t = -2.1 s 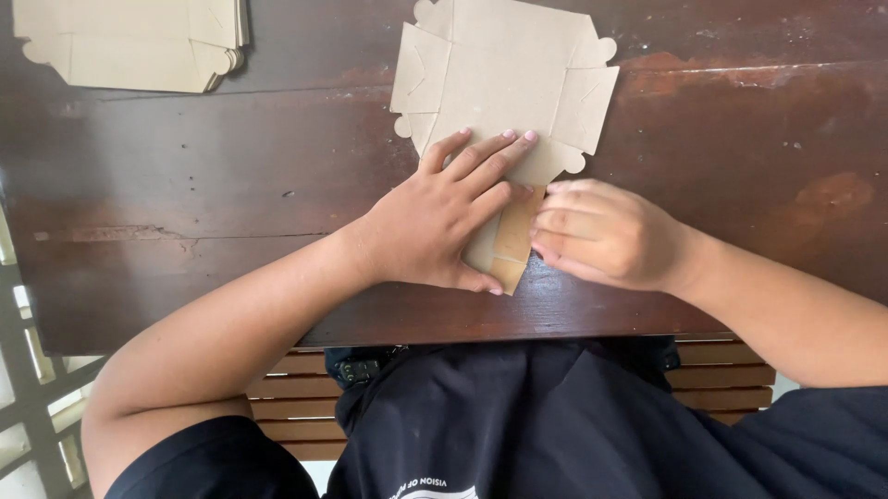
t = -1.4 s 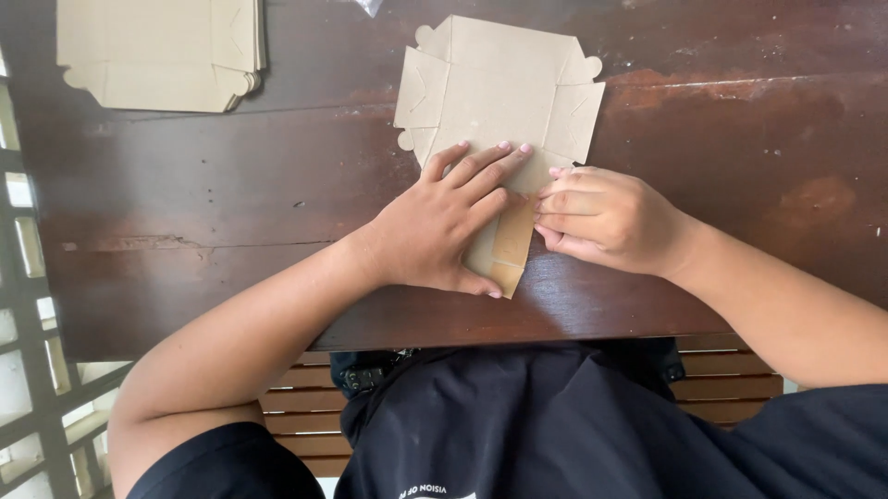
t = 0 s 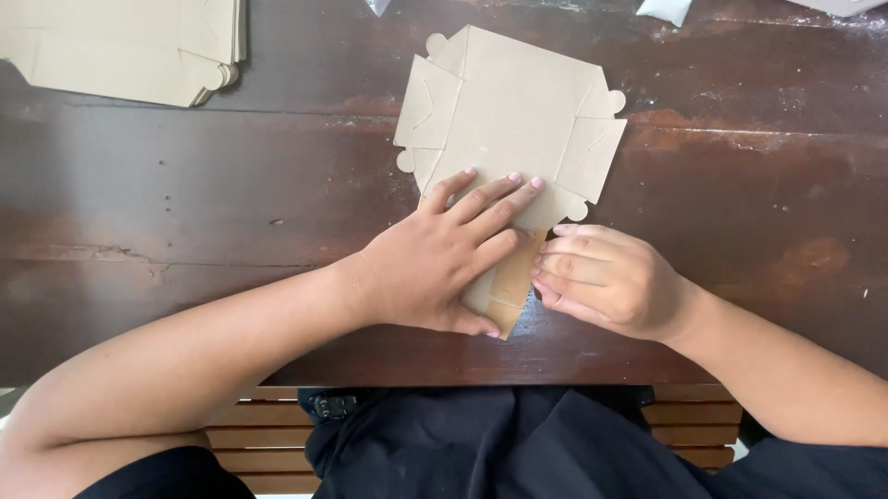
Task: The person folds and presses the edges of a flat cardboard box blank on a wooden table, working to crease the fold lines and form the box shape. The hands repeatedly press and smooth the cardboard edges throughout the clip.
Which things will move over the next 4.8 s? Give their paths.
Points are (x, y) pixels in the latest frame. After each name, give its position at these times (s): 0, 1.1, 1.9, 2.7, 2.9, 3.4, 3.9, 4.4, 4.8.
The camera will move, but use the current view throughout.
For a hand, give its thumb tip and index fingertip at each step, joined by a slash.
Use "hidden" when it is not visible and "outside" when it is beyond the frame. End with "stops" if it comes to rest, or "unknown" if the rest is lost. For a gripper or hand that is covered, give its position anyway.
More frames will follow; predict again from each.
left hand: (500, 338)/(510, 240) (510, 351)/(514, 246) (513, 332)/(499, 249) (502, 336)/(498, 253) (501, 324)/(500, 244) (519, 326)/(501, 249) (521, 317)/(516, 234) (521, 326)/(503, 246) (523, 325)/(503, 241)
right hand: (533, 284)/(540, 278) (537, 286)/(545, 278) (537, 292)/(546, 285) (530, 324)/(529, 314) (540, 298)/(536, 294) (542, 317)/(547, 311) (550, 278)/(545, 265) (544, 319)/(544, 306) (544, 288)/(547, 277)

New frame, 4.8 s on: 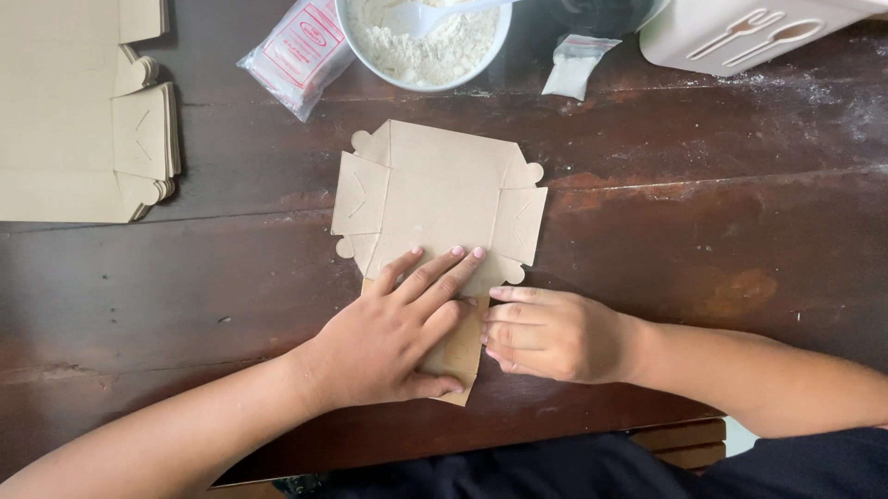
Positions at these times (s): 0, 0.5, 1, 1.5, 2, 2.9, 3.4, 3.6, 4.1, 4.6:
left hand: (469, 395)/(443, 314) (470, 403)/(449, 317) (466, 397)/(440, 318) (465, 399)/(439, 322) (464, 396)/(444, 316) (464, 402)/(439, 322) (468, 393)/(452, 317) (471, 398)/(463, 321) (472, 395)/(456, 317) (468, 395)/(451, 323)
right hand: (484, 358)/(487, 347) (484, 383)/(489, 370) (484, 363)/(484, 352) (481, 389)/(483, 376) (479, 363)/(486, 357) (482, 385)/(482, 374) (493, 345)/(496, 336) (495, 360)/(497, 346) (491, 380)/(495, 368) (490, 366)/(497, 355)

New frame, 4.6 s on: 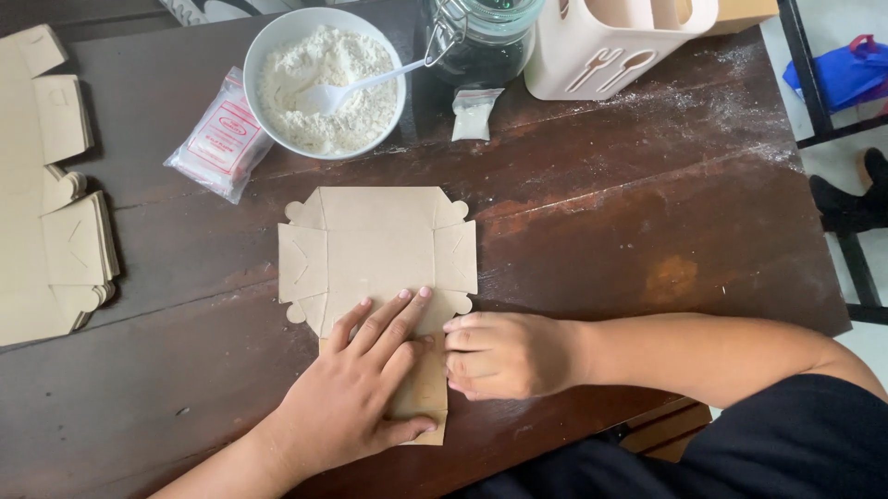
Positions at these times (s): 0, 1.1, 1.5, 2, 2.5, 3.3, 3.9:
right hand: (449, 390)/(457, 379) (449, 399)/(457, 389) (446, 405)/(456, 397) (442, 372)/(457, 369) (449, 416)/(449, 402) (428, 395)/(452, 362) (433, 336)/(457, 300)

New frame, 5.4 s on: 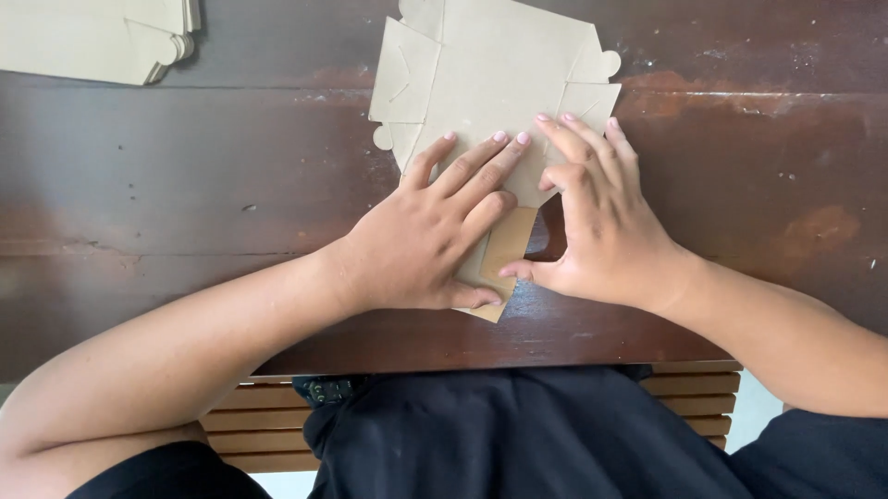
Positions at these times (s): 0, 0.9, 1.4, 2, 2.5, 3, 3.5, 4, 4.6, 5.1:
left hand: (513, 309)/(493, 206) (507, 312)/(519, 188) (505, 307)/(509, 198) (509, 312)/(516, 194) (510, 314)/(511, 203) (509, 313)/(507, 199) (503, 308)/(501, 210) (504, 312)/(505, 202) stops
right hand: (495, 272)/(547, 190) (491, 288)/(534, 194) (505, 237)/(554, 176) (499, 275)/(542, 192) (513, 221)/(557, 174) (496, 283)/(537, 201) (518, 221)/(561, 176) (493, 281)/(537, 203) (517, 209)/(573, 155) (498, 255)/(551, 186)

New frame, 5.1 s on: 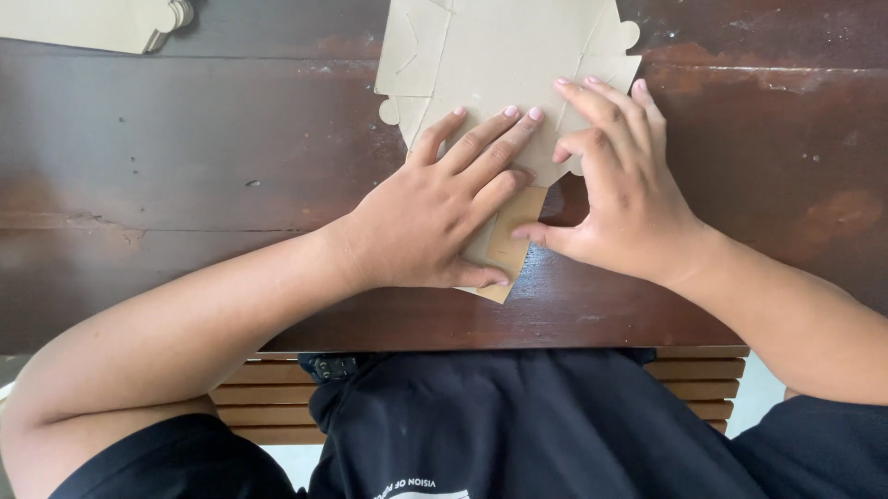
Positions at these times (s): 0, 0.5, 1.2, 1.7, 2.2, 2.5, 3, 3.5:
brown cardboard box blank: (491, 116) (492, 115) (491, 117) (485, 121) (485, 120) (473, 139) (481, 152) (475, 144)
left hand: (517, 289)/(514, 178) (515, 285)/(509, 186) (509, 284)/(504, 183) (504, 286)/(498, 187) (503, 288)/(500, 183) (503, 298)/(522, 191) (375, 155)/(378, 153) (375, 175)/(410, 180)
right hand: (508, 232)/(565, 161) (519, 209)/(554, 186) (535, 248)/(543, 239) (531, 260)/(533, 252) (543, 209)/(549, 212) (596, 158)/(587, 165) (701, 21)/(671, 65) outside/(762, 0)

